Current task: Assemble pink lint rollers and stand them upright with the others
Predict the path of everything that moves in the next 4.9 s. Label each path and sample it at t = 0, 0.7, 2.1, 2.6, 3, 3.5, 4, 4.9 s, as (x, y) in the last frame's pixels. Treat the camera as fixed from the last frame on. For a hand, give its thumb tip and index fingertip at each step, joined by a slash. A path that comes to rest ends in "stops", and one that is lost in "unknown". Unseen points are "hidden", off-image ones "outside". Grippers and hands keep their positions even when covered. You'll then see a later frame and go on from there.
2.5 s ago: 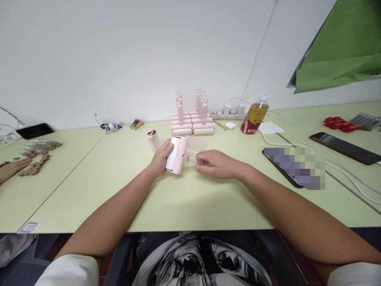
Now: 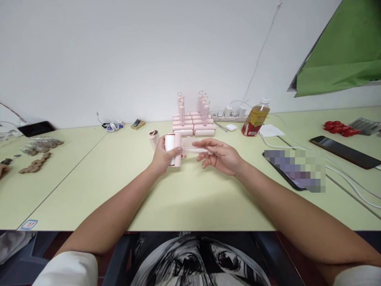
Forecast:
pink lint roller: (175, 149) (176, 149) (167, 156) (190, 150) (193, 153) (190, 150) (191, 147) (157, 108)
translucent roller cover: (192, 141) (192, 141) (192, 141) (198, 140) (202, 132) (196, 141) (195, 142) (160, 114)
left hand: (184, 147)/(173, 137) (185, 148)/(174, 137) (190, 161)/(195, 150) (196, 167)/(182, 171) (190, 165)/(181, 168) (189, 163)/(180, 168) (182, 146)/(184, 152) (143, 89)/(137, 85)
right hand: (206, 148)/(201, 144) (209, 151)/(209, 149) unknown

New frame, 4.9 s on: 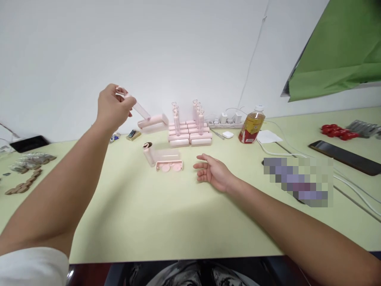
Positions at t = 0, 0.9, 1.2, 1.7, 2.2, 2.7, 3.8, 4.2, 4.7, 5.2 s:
white adhesive roll: (151, 151) (151, 151) (151, 151) (158, 129) (204, 158) (194, 171) (190, 180) (190, 180) stops
round pink end cap: (177, 167) (177, 167) (177, 167) (177, 167) (176, 168) (175, 162) (182, 164) (184, 164) (186, 158) (187, 161)
left hand: (136, 103)/(130, 99) (151, 115)/(145, 110) (157, 133)/(150, 132) (156, 130)/(150, 129) (177, 170)/(177, 174) (177, 164)/(175, 168) (184, 163)/(178, 166) (183, 165)/(182, 164) (183, 170)/(176, 152) (169, 172)/(167, 173)
right hand: (203, 155)/(199, 158) (195, 167)/(192, 166) (194, 168)/(192, 166) (193, 164)/(192, 162) (201, 153)/(199, 156) (192, 168)/(192, 168) (188, 180)/(192, 178) (187, 179)/(191, 177) (189, 172)/(189, 172) (189, 173)/(189, 172)

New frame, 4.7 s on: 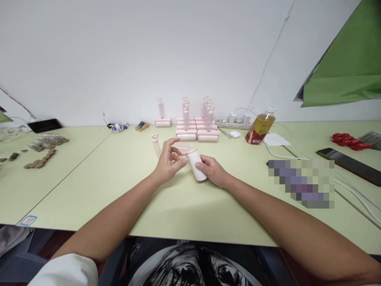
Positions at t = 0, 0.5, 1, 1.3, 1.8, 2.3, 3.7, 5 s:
white adhesive roll: (197, 165) (197, 167) (199, 164) (201, 160) (202, 159) (198, 155) (201, 155) (194, 166)
pink roller frame: (180, 156) (180, 156) (180, 156) (180, 156) (180, 156) hidden hidden (177, 169)
round pink end cap: hidden (173, 159) (180, 155) (183, 154) (183, 158) (183, 152) (188, 150) hidden
left hand: (188, 161)/(183, 144) (173, 163)/(171, 165) (183, 156)/(182, 159) (185, 153)/(186, 155) (190, 158)/(180, 160) (186, 151)/(179, 156) (186, 155)/(177, 142) (186, 156)/(184, 157)
right hand: (194, 163)/(193, 164) (193, 164)/(193, 165) (196, 160)/(195, 161) (198, 156)/(197, 158) (202, 154)/(204, 149) (204, 154)/(209, 153) (205, 153)/(208, 152) (197, 154)/(200, 157)

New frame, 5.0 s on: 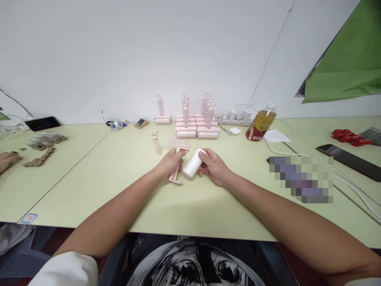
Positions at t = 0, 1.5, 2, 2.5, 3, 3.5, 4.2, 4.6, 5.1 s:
white adhesive roll: (194, 163) (200, 178) (202, 181) (201, 185) (201, 179) (201, 180) (199, 175) (199, 174) (207, 171)
pink roller frame: (177, 166) (192, 186) (195, 188) (194, 192) (194, 185) (194, 186) (192, 178) (191, 176) (201, 174)
clear pink heart-loop handle: (157, 143) (157, 143) (157, 143) (157, 143) (157, 143) (157, 143) (157, 143) (159, 143) (177, 160)
left hand: (186, 153)/(184, 154) (184, 172)/(192, 172) (183, 174)/(188, 176) (182, 176)/(189, 177) (199, 176)/(197, 165) (200, 176)/(193, 167) (164, 139)/(154, 123) (161, 138)/(155, 132) (181, 150)/(176, 145)
right hand: (197, 151)/(199, 154) (194, 177)/(188, 162) (198, 181)/(187, 169) (197, 184)/(183, 167) (192, 178)/(187, 154) (193, 181)/(185, 155) (191, 174)/(188, 152) (191, 174)/(189, 154) (198, 165)/(196, 158)

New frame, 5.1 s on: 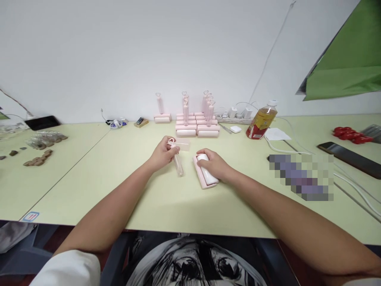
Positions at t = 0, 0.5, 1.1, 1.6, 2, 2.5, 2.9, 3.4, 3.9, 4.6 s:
white adhesive roll: (207, 169) hidden hidden hidden hidden hidden (210, 169) (219, 158) (218, 156) (226, 147)
pink roller frame: (201, 172) hidden hidden (206, 182) (206, 182) (206, 182) (204, 172) (211, 158) (209, 155) (214, 148)
clear pink heart-loop handle: (177, 158) (187, 164) (191, 160) (195, 163) (194, 166) (194, 164) (184, 151) (184, 148) (189, 151) (204, 149)
left hand: (181, 148)/(176, 143) (192, 149)/(186, 154) (189, 146)/(184, 154) (191, 155)/(179, 168) (194, 159)/(179, 168) (193, 155)/(181, 168) (177, 142)/(170, 156) (172, 140)/(168, 152) (178, 143)/(175, 153) (181, 139)/(181, 154)
right hand: (198, 163)/(196, 156) (190, 174)/(181, 170) (192, 166)/(190, 160) (192, 168)/(192, 164) (193, 172)/(192, 166) (192, 169)/(192, 164) (203, 154)/(206, 146) (210, 149)/(207, 143) (212, 144)/(213, 137) (218, 137)/(204, 137)

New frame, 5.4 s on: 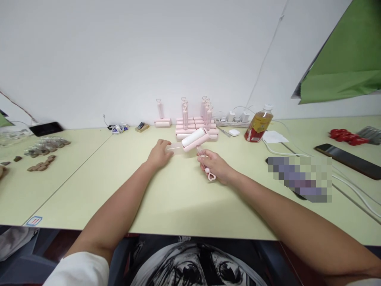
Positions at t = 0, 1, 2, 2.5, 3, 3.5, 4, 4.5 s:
white adhesive roll: (193, 137) (183, 148) hidden hidden hidden hidden hidden hidden
pink roller frame: (196, 143) (188, 153) (184, 141) (160, 131) (162, 125) stops
clear pink heart-loop handle: (205, 163) (203, 170) (175, 141) (154, 117) (157, 112) (160, 110) stops
translucent roller cover: (175, 146) (178, 142) (185, 146) (162, 134) (162, 128) stops
bunch of pink lint rollers: (185, 128) (185, 128) (185, 128) (185, 128) (185, 128) (186, 129) (190, 139) (195, 153)
left hand: (172, 151)/(171, 144) (173, 145)/(175, 141) (178, 147)/(180, 143) (159, 127)/(157, 125) (160, 123)/(158, 118) (180, 122)/(178, 120) unknown
right hand: (196, 159)/(198, 158) (193, 166)/(191, 165) (191, 163)/(187, 163) (188, 168)/(186, 168) (189, 171)/(186, 167) (189, 173)/(186, 168) (188, 168)/(187, 165) (196, 164)/(194, 152)

